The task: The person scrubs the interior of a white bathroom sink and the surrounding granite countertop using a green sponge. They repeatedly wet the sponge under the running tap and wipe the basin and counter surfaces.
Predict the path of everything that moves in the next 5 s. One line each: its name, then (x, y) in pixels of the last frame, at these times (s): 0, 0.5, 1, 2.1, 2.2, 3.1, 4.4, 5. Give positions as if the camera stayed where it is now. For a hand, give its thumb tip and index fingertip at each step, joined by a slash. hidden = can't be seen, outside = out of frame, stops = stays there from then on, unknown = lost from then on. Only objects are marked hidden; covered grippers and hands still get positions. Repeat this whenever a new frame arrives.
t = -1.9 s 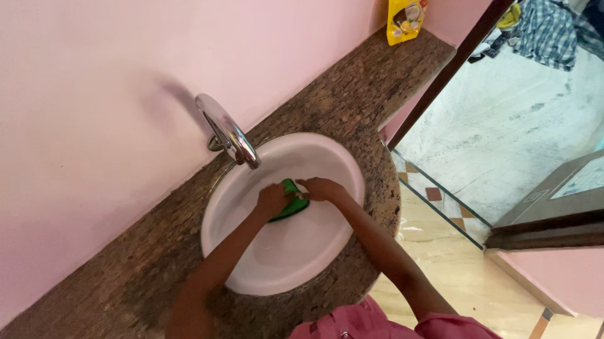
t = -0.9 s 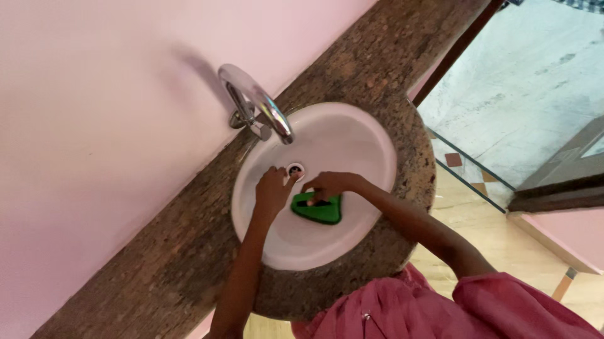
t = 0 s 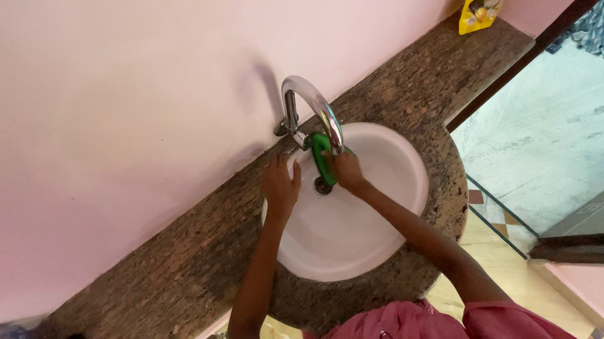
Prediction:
green scrubbing sponge with handle: (326, 158) (340, 226) (420, 208) (437, 211) (431, 232) (429, 162) (418, 131) (420, 242)
left hand: (297, 161)/(288, 155) (304, 166)/(294, 165) (342, 220)/(324, 206) (394, 242)/(370, 226) (392, 243)/(372, 229) (389, 242)/(369, 226) (391, 252)/(375, 245) (380, 225)/(373, 230)
right hand: (323, 156)/(325, 152) (331, 225)/(328, 209) (411, 198)/(407, 182) (432, 201)/(437, 194) (424, 226)/(429, 216) (431, 148)/(438, 144) (416, 117)/(424, 111) (408, 232)/(413, 225)

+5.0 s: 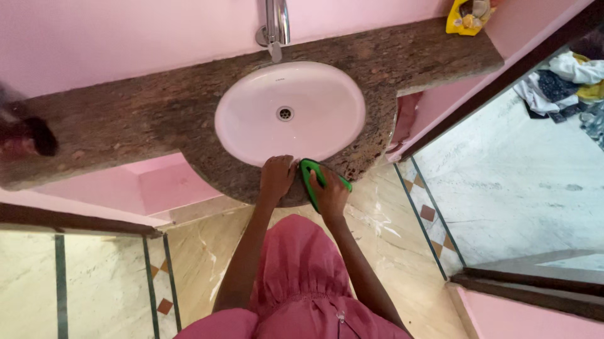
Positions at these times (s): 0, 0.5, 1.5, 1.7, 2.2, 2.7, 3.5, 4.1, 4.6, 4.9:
green scrubbing sponge with handle: (322, 183) (362, 143) (373, 125) (346, 148) (300, 198) (303, 196) (310, 187) (169, 151) (179, 157) (137, 143)
left hand: (297, 159)/(291, 163) (285, 156)/(277, 155) (280, 164)/(274, 162) (280, 163)/(275, 161) (309, 192)/(289, 182) (320, 179)/(306, 192) (330, 174)/(315, 188) (164, 124)/(152, 144) (188, 139)/(175, 157) (135, 119)/(128, 146)
right hand: (315, 170)/(323, 166) (365, 131)/(372, 131) (376, 111)/(384, 110) (349, 135)/(354, 137) (321, 173)/(319, 169) (342, 166)/(339, 166) (338, 156)/(336, 156) (341, 156)/(340, 163) (327, 152)/(330, 157) (326, 132)/(326, 139)

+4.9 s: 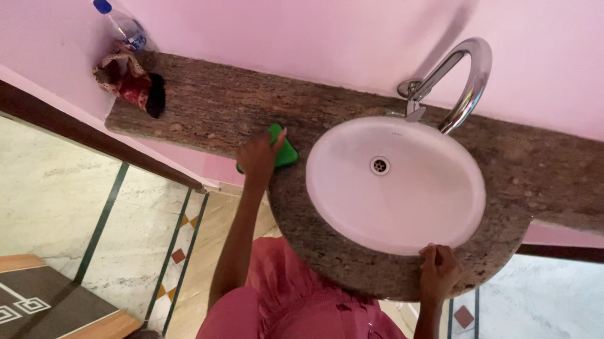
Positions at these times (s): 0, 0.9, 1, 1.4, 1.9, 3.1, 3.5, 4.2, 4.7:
green scrubbing sponge with handle: (274, 150) (349, 107) (334, 106) (254, 112) (248, 113) (383, 126) (401, 139) (472, 147) (466, 147)
left hand: (286, 132)/(266, 147) (370, 100)/(346, 99) (351, 98)/(330, 94) (258, 93)/(240, 100) (248, 90)/(234, 105) (399, 134)/(392, 131) (394, 153)/(407, 147) (404, 153)/(414, 140) (399, 152)/(407, 134)
right hand: (430, 244)/(425, 248) (411, 218)/(408, 220) (399, 211)/(399, 211) (381, 191)/(383, 185) (383, 192)/(386, 186) (391, 182)/(392, 175) (409, 163)/(416, 142) (475, 154)/(478, 138) (475, 132)/(490, 126)

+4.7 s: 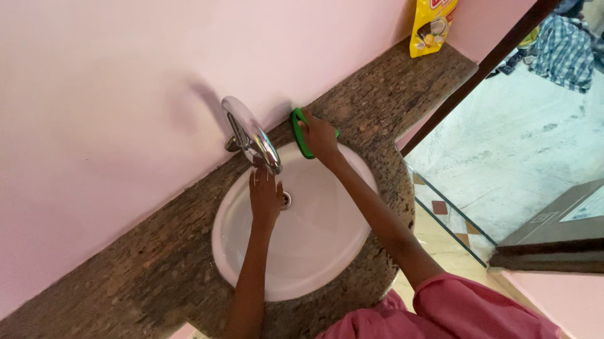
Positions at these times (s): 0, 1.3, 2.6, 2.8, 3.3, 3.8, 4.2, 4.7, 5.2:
green scrubbing sponge with handle: (310, 134) (373, 132) (358, 139) (361, 149) (311, 144) (326, 186) (313, 188) (284, 253) (313, 177)
left hand: (281, 182)/(270, 166) (300, 214)/(290, 204) (300, 215)/(293, 204) (299, 211)/(292, 203) (294, 178)/(288, 167) (285, 178)/(277, 167) (287, 185)/(280, 176) (279, 184)/(273, 178) (295, 195)/(291, 169)
right hand: (302, 121)/(305, 109) (375, 124)/(380, 113) (358, 128)/(367, 114) (349, 146)/(358, 131) (305, 146)/(308, 133) (324, 174)/(327, 162) (310, 179)/(309, 171) (282, 241)/(277, 238) (315, 197)/(308, 186)

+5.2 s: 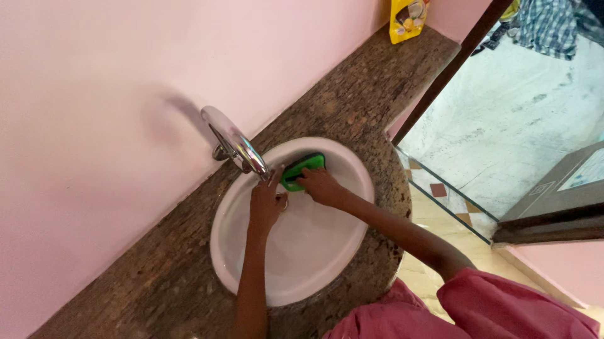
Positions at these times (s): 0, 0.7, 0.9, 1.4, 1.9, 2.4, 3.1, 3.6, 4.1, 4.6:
green scrubbing sponge with handle: (304, 172) (282, 261) (288, 224) (291, 259) (282, 229) (279, 217) (292, 214) (312, 239) (296, 180) (292, 191)
left hand: (286, 194)/(279, 168) (263, 244)/(264, 237) (270, 211)/(270, 206) (275, 250)/(275, 235) (268, 214)/(265, 211) (271, 211)/(265, 202) (278, 202)/(279, 200) (301, 229)/(295, 232) (282, 199)/(275, 189) (272, 199)/(268, 196)
right hand: (308, 193)/(299, 182) (292, 254)/(292, 247) (290, 218)/(287, 209) (299, 243)/(295, 237) (286, 217)/(281, 212) (274, 210)/(277, 208) (290, 204)/(293, 202) (310, 231)/(305, 211) (298, 191)/(301, 191) (288, 186)/(292, 184)

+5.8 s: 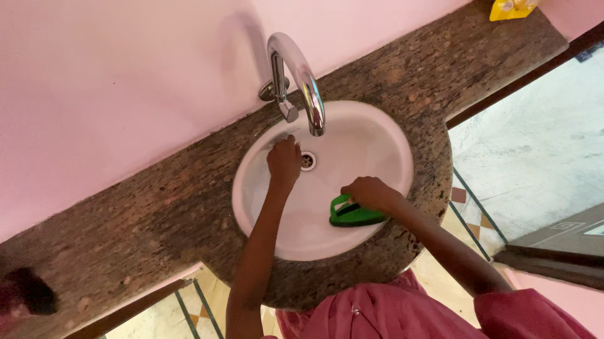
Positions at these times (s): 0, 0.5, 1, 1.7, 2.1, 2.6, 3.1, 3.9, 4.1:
green scrubbing sponge with handle: (356, 212) (337, 227) (389, 149) (385, 152) (365, 113) (295, 119) (333, 148) (335, 171) (311, 199)
left hand: (299, 143)/(292, 140) (299, 145)/(290, 145) (303, 148)/(295, 148) (304, 151)/(295, 153) (306, 147)/(296, 146) (314, 126)/(308, 118) (322, 146)/(311, 148) (333, 227)/(302, 227) (330, 224)/(297, 225)
right hand: (349, 202)/(345, 194) (329, 218)/(321, 210) (390, 158)/(398, 152) (384, 150)/(390, 146) (356, 112)/(365, 103) (305, 132)/(304, 120) (317, 150)/(319, 146) (330, 176)/(323, 175) (311, 200)/(305, 200)

